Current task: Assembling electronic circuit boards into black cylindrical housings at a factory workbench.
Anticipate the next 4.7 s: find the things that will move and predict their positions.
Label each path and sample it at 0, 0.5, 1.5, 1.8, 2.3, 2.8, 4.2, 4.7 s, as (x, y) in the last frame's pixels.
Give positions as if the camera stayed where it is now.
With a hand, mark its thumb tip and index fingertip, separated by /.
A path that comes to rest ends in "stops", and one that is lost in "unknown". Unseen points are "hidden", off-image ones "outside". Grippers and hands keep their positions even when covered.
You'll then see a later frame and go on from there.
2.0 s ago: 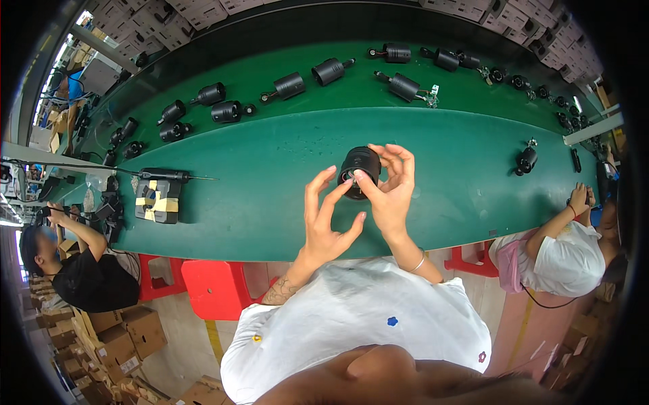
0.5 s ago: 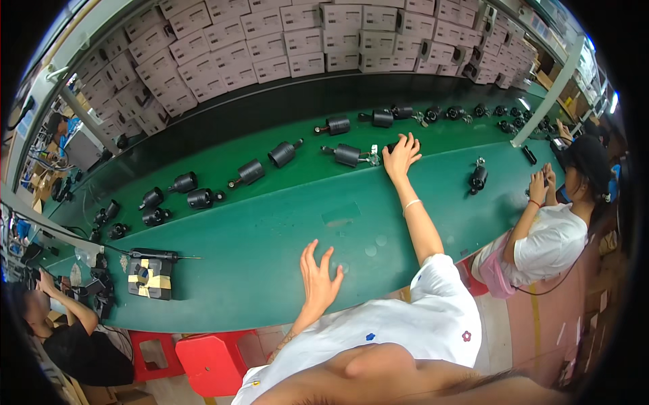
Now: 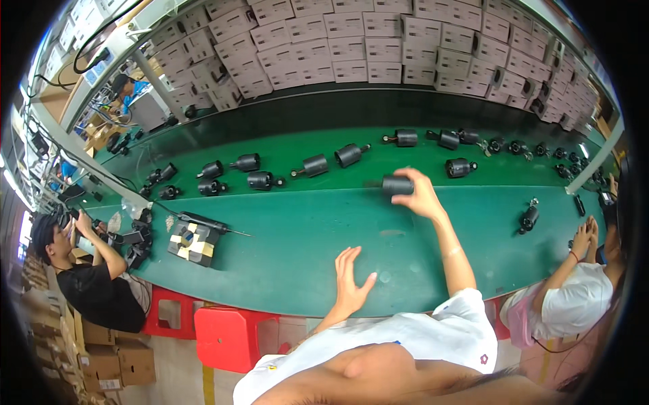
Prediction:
black cylindrical housing with wired circuit board: (398, 185) (356, 276) (373, 301) (351, 288) (340, 287) (379, 291) (388, 273) (388, 273)
left hand: (374, 273)/(364, 250) (356, 289)/(368, 256) (372, 318)/(388, 293) (335, 303)/(353, 266) (326, 300)/(339, 260) (384, 301)/(384, 272) (403, 297)/(406, 290) (402, 296)/(404, 296)
right hand: (397, 204)/(396, 178) (384, 258)/(382, 231) (372, 272)/(369, 267) (386, 268)/(389, 261) (400, 271)/(402, 258) (411, 276)/(412, 272) (409, 298)/(413, 252) (409, 300)/(409, 253)

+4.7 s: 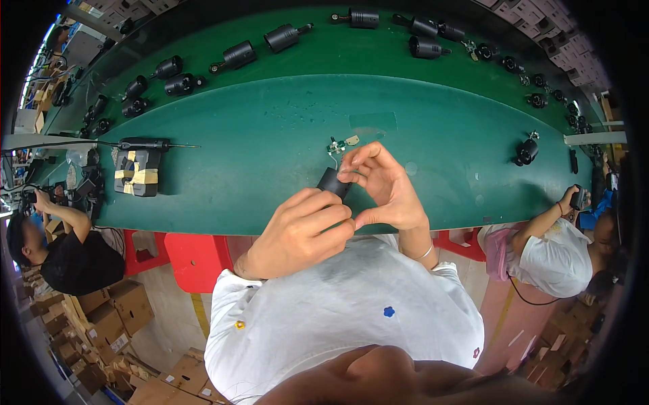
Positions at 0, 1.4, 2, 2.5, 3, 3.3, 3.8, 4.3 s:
left hand: (343, 224)/(345, 227) (348, 219)/(353, 219) (336, 217)/(335, 219) (290, 224)/(284, 221) (281, 227)/(275, 225) (283, 219)/(278, 222) (295, 221)/(293, 217) (297, 216)/(294, 214)
right hand: (352, 232)/(353, 163) (360, 230)/(357, 162) (346, 227)/(342, 162) (297, 222)/(293, 210) (284, 220)/(285, 217) (289, 212)/(294, 211) (299, 208)/(301, 210) (305, 203)/(306, 204)

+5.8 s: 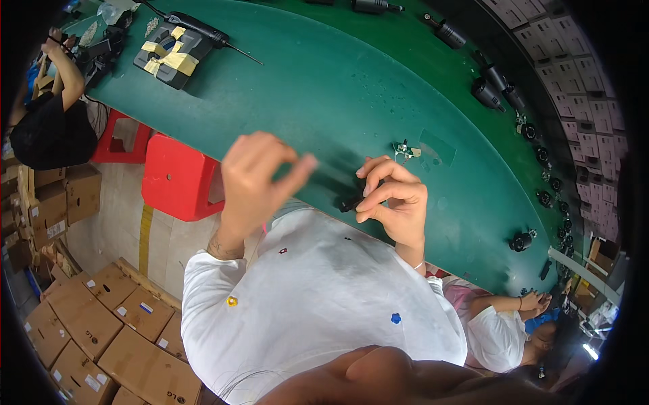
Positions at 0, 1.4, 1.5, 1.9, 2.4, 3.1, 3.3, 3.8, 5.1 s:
left hand: (305, 171)/(305, 168) (348, 206)/(355, 206) (348, 206)/(355, 206) (349, 209)/(357, 210) (346, 206)/(347, 211) (340, 216)/(346, 210) (346, 217)/(349, 216) (344, 213)/(349, 211) (328, 201)/(330, 203)
right hand: (348, 217)/(357, 209) (355, 204)/(361, 204) (355, 202)/(361, 202) (356, 209)/(363, 206) (354, 224)/(360, 217) (351, 224)/(358, 216) (352, 221)/(359, 214) (354, 216)/(357, 208) (351, 207)/(350, 200)

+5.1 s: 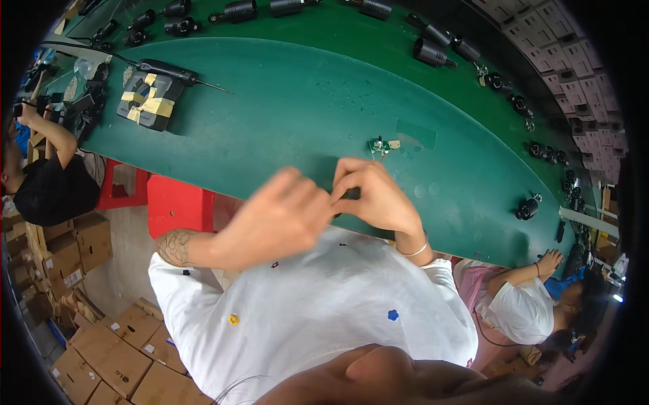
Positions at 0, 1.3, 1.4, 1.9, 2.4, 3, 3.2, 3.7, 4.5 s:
left hand: (307, 210)/(309, 212) (331, 222)/(328, 219) (331, 222)/(328, 219) (327, 228)/(330, 222) (327, 224)/(329, 218) (331, 230)/(334, 223) (336, 236)/(338, 226) (341, 237)/(340, 230) (338, 241)/(340, 243)
right hand: (333, 212)/(331, 205) (332, 223)/(339, 216) stops

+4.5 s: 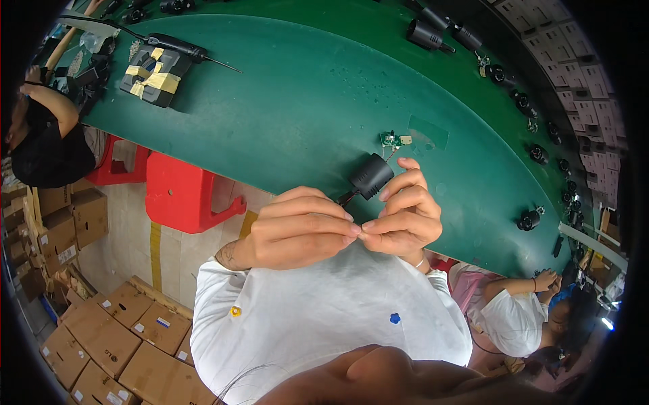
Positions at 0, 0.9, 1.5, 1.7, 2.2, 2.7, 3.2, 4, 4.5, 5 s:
left hand: (345, 237)/(348, 240) (358, 238)/(358, 242) (353, 233)/(365, 229) (354, 231)/(363, 229) (357, 225)/(359, 223) (365, 233)/(363, 228) (361, 241)/(366, 241) (353, 235)/(355, 230) stops
right hand: (351, 229)/(361, 227) (353, 244)/(359, 232) (350, 234)/(359, 228) (350, 232)/(354, 225) (354, 222)/(349, 220) (357, 230)/(353, 224) (351, 246)/(340, 231) (359, 242)/(371, 232) (357, 235)/(367, 235) (357, 228)/(364, 234)

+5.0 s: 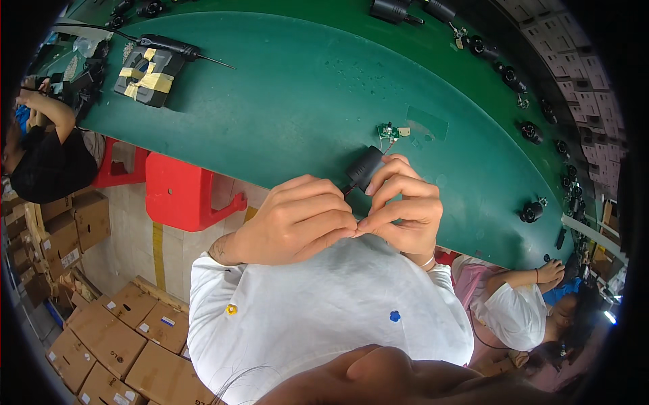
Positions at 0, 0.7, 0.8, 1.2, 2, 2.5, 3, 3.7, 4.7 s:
left hand: (351, 229)/(349, 225) (343, 222)/(345, 221) (343, 222)/(347, 220) (345, 222)/(352, 222) (338, 215)/(340, 217) stops
right hand: (354, 223)/(361, 229) (349, 232)/(359, 222) (349, 233)/(359, 222) (348, 225)/(354, 216) (345, 221)/(350, 212) (350, 231)/(357, 218) (345, 223)/(354, 213) (345, 219)/(358, 214) (350, 216)/(363, 211)

